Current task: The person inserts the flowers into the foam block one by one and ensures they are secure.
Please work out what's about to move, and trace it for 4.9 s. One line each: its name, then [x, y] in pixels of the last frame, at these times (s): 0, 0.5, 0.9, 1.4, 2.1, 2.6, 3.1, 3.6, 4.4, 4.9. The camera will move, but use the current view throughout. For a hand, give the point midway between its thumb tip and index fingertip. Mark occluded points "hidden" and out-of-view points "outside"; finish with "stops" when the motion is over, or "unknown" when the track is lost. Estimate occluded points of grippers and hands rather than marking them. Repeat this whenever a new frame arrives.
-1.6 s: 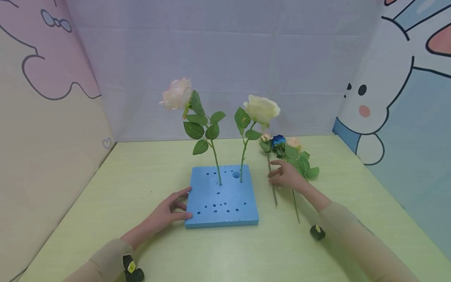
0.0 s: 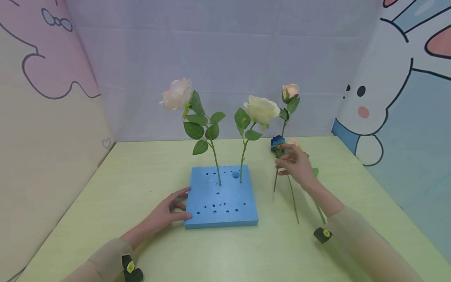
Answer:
peach rosebud with dark stem: [283, 129] [295, 117] [292, 111] [268, 113] [242, 123] [233, 128] [224, 132] [214, 139] [206, 145] [203, 147]
right hand: [276, 154] [281, 148] [275, 148] [254, 155] [231, 161] [222, 164] [214, 168] [207, 174] [200, 179] [199, 181]

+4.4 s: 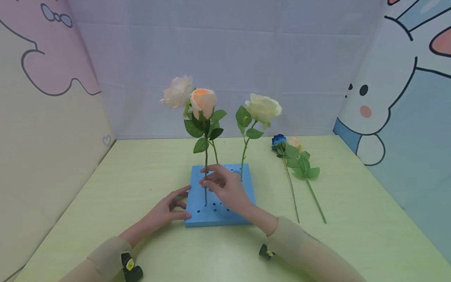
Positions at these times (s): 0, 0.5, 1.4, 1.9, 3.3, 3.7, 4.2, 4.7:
peach rosebud with dark stem: [206, 143] [203, 145] [200, 146] [198, 147] [196, 151] stops
right hand: [200, 178] [199, 179] [199, 180] [199, 182] [199, 189] stops

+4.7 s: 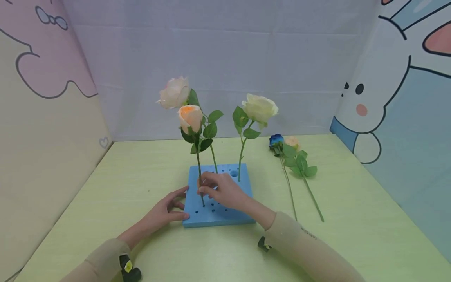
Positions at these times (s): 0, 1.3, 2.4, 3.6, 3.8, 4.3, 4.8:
right hand: [199, 189] [237, 175] [257, 169] [282, 169] [283, 171] [283, 174] [284, 176]

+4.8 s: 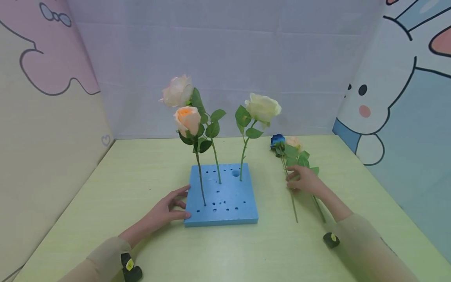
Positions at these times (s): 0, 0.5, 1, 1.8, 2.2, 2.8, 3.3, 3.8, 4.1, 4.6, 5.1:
blue rose: [286, 168] [286, 162] [288, 151] [293, 129] [278, 128] [266, 129] [245, 133] [232, 138] [231, 138] [225, 140] [221, 143]
right hand: [285, 177] [286, 171] [287, 165] [287, 152] [273, 155] [260, 156] [240, 163] [226, 167] [222, 168] [218, 168] [216, 172]

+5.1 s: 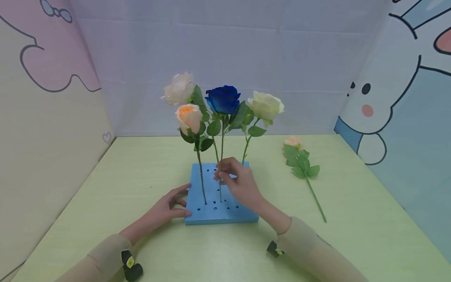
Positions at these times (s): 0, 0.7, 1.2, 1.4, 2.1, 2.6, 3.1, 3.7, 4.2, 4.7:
right hand: [217, 171] [215, 174] [219, 175] [219, 175] [218, 178] [219, 178] [218, 178] [218, 178] [215, 178] [220, 180]

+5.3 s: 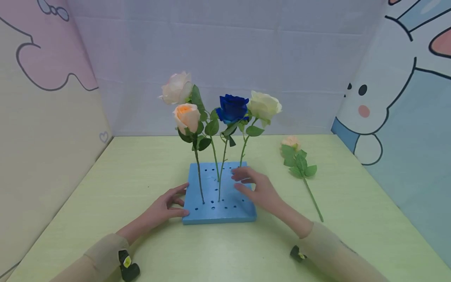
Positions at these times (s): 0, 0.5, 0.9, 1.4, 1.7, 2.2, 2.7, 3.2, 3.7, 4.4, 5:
apricot rose with green leaves: [302, 172] [302, 172] [302, 172] [302, 172] [302, 172] [302, 172] [297, 173] [288, 173] [281, 162] [289, 132] [273, 131]
right hand: [232, 178] [257, 175] [282, 172] [299, 178] [302, 182] [304, 189] [302, 189] [293, 186] [283, 177] [281, 162] [262, 169]

